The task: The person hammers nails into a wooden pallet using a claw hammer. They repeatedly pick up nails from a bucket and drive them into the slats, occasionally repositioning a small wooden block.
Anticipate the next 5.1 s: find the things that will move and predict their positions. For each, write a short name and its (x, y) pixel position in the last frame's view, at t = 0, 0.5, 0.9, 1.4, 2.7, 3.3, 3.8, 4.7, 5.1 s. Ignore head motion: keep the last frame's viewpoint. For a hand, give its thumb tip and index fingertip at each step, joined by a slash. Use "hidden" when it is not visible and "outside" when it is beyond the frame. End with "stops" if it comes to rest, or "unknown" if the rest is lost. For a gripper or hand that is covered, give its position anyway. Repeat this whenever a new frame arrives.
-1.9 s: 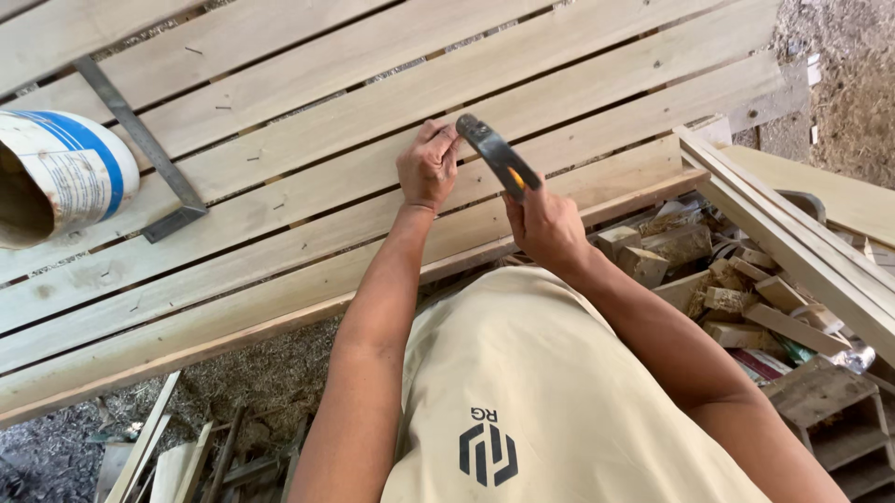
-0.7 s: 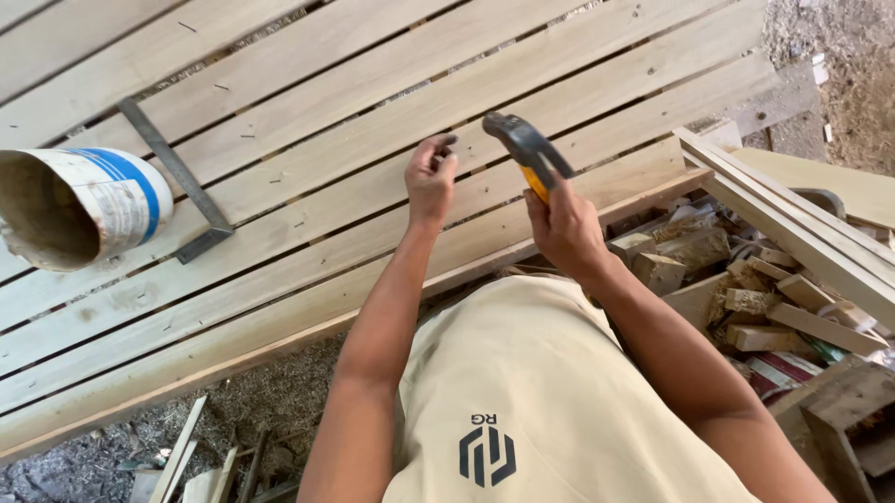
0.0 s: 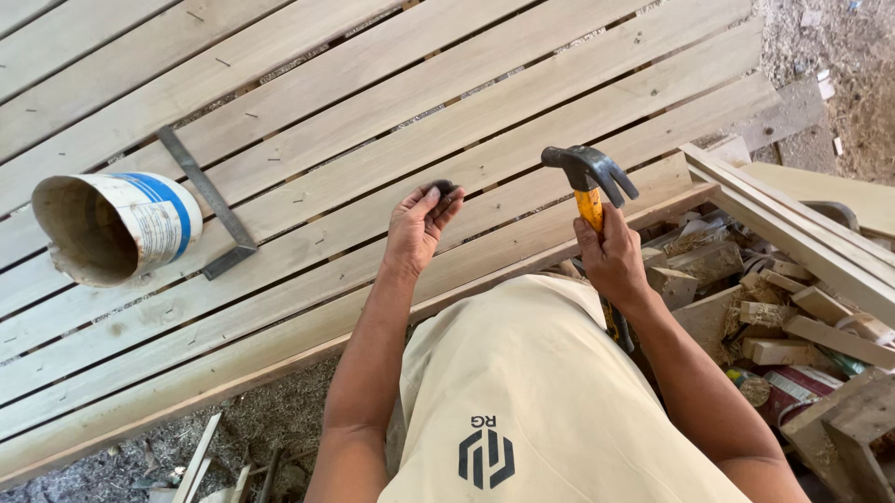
claw hammer with yellow handle: (589, 200) (586, 199) (563, 195) (540, 173) (555, 185) (583, 239) (570, 244) (586, 174) (604, 174)
steel nail: (441, 189) (431, 141) (452, 117) (454, 117) hidden (468, 114) stops
steel nail: hidden hidden hidden hidden hidden hidden hidden (423, 101) (444, 71)
left hand: (440, 193)/(445, 184) (427, 149)/(431, 143) (454, 125)/(455, 117) (456, 126)/(457, 118) (369, 170)/(370, 158) (180, 195)/(180, 185) (187, 187)/(185, 177) (431, 103)/(431, 100) (443, 78)/(444, 74)
right hand: (578, 220)/(589, 219) (575, 218)/(585, 221) (556, 217)/(571, 217) (537, 195)/(552, 191) (543, 205)/(553, 207) (565, 251)/(575, 258) (550, 251)/(557, 259) (573, 203)/(582, 204) (593, 199)/(610, 197)

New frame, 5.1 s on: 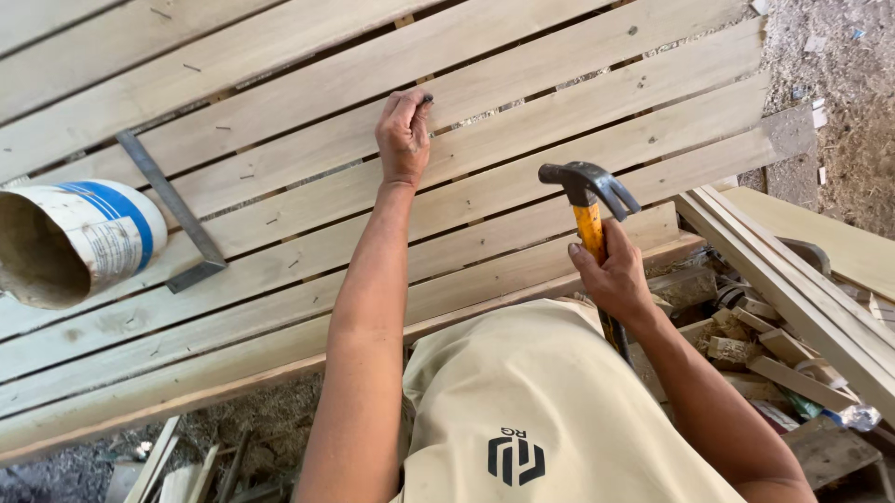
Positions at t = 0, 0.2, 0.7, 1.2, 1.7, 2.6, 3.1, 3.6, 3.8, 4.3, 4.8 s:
claw hammer with yellow handle: (587, 218) (584, 201) (519, 146) (480, 130) (533, 155) (623, 224) (610, 229) (609, 219) (608, 216) (600, 215) (579, 182)
steel nail: hidden hidden hidden hidden hidden hidden hidden hidden (1, 212) (313, 79) (415, 49)
left hand: (425, 98)/(427, 95) (423, 102)/(425, 97) (424, 104)/(426, 96) (421, 107)/(428, 96) (426, 115)/(421, 95) (143, 222)/(140, 219) (119, 212)/(110, 199) (81, 219)/(82, 219) (20, 214)/(19, 213) (311, 86)/(314, 79) (418, 48)/(418, 42)
right hand: (574, 244)/(591, 243) (569, 229)/(586, 226) (519, 174)/(530, 141) (483, 160)/(491, 136) (525, 178)/(537, 177) (605, 228)/(608, 241) (593, 235)/(596, 246) (590, 228)/(594, 242) (590, 224)/(593, 238) (582, 229)/(586, 238) (561, 196)/(566, 201)

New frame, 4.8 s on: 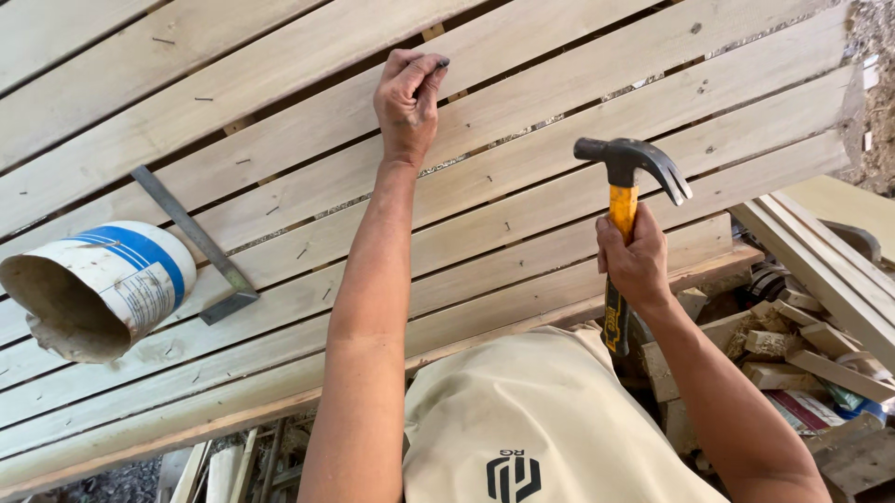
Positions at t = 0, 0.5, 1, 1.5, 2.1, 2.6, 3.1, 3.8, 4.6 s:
claw hammer with yellow handle: (622, 203) (554, 124) (495, 95) (555, 130) (653, 229) (671, 225) (666, 245) (653, 234) (538, 21)
steel nail: (441, 64) (444, 62) (443, 71) (472, 75) stops
left hand: (443, 63)/(444, 57) (444, 64)/(445, 55) (442, 63)/(442, 57) (442, 62)/(445, 54) (77, 286)/(82, 287) (176, 271)/(176, 264) (29, 293)/(10, 285) outside outside
right hand: (603, 218)/(608, 223) (547, 146)/(554, 139) (493, 115)/(511, 98) (543, 158)/(556, 155) (637, 249)/(647, 254) (653, 237)/(661, 249) (648, 267)/(654, 260) (637, 249)/(644, 257) (527, 61)/(545, 32)

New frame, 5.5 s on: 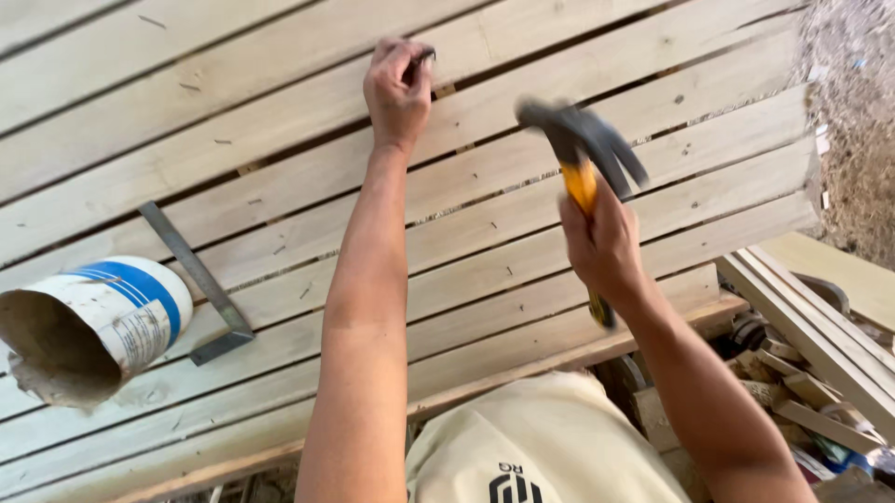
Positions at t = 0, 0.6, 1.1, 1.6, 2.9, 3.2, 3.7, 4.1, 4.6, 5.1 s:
claw hammer with yellow handle: (578, 177) (634, 315) (641, 332) (642, 318) (597, 162) (560, 59) (456, 18) (488, 32) (624, 264) (662, 283)
steel nail: hidden hidden hidden (22, 322) outside outside outside (408, 1) stops
left hand: (422, 51)/(425, 40) (55, 339)/(67, 331) (133, 301)/(125, 294) (49, 319)/(31, 320) outside outside (402, 0)/outside outside (361, 207)/(358, 202) (146, 311)/(139, 307)
right hand: (568, 202)/(576, 196) (617, 324)/(620, 338) (624, 336)/(626, 350) (623, 325)/(625, 337) (586, 188)/(601, 189) (553, 102)/(563, 95) (459, 49)/(477, 32) (485, 65)/(503, 44) (617, 284)/(626, 288) (645, 295)/(654, 301)

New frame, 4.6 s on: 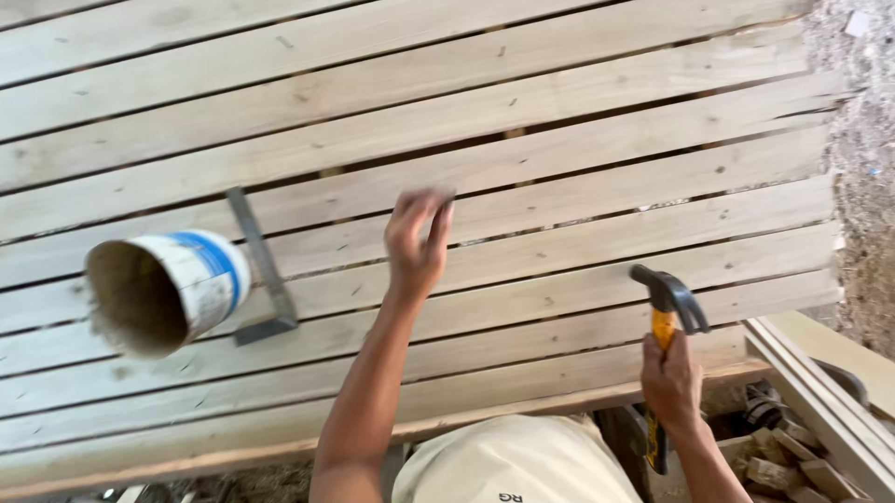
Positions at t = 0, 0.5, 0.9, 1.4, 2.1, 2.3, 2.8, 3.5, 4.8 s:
claw hammer with yellow handle: (661, 323) (695, 351) (676, 374) (680, 375) (665, 324) (670, 292) (649, 123) (564, 6) (702, 305)
steel nail: hidden hidden hidden (82, 275) outside outside outside outside outside
left hand: (448, 201)/(446, 197) (224, 249)/(217, 244) (225, 246)/(215, 241) (118, 254)/(113, 265) outside outside outside outside (289, 197)/(296, 204)
right hand: (651, 340)/(659, 347) (675, 359)/(682, 368) (658, 383)/(669, 394) (661, 380)/(657, 392) (656, 339)/(652, 352) (662, 310)/(657, 320) (638, 143)/(635, 149) (554, 34)/(573, 36) (679, 313)/(689, 326)

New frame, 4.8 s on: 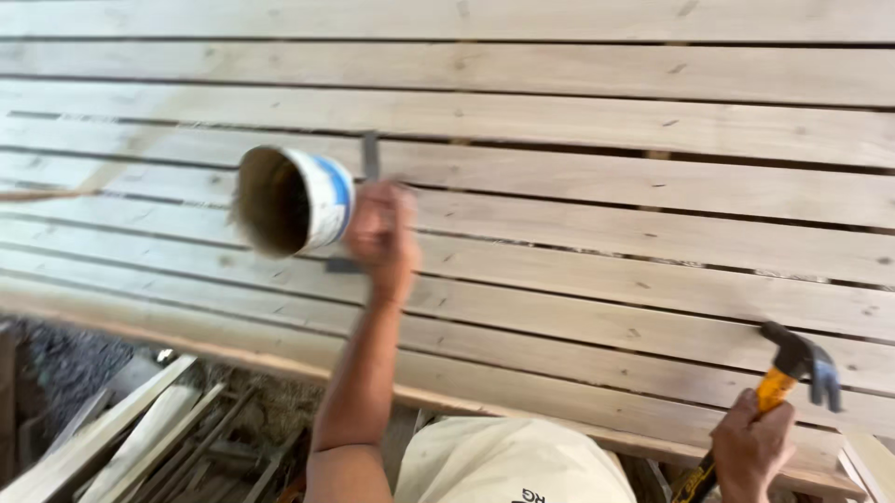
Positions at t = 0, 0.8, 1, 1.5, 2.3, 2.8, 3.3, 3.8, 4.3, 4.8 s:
claw hammer with yellow handle: (773, 387) (766, 433) (766, 438) (769, 429) (727, 337) (730, 314) (734, 249) (733, 18) outside (745, 206)
left hand: (389, 189)/(393, 197) (290, 221)/(295, 219) (281, 214)/(286, 197) (251, 215)/(246, 210) outside outside/(597, 4) outside outside outside outside
right hand: (745, 391)/(753, 406) (738, 436)/(745, 452) (736, 440)/(741, 456) (746, 433)/(737, 443) (712, 347)/(707, 361) (713, 325)/(711, 337) (717, 260)/(719, 270) (716, 57)/(735, 49) (689, 6)/outside (728, 234)/(740, 233)

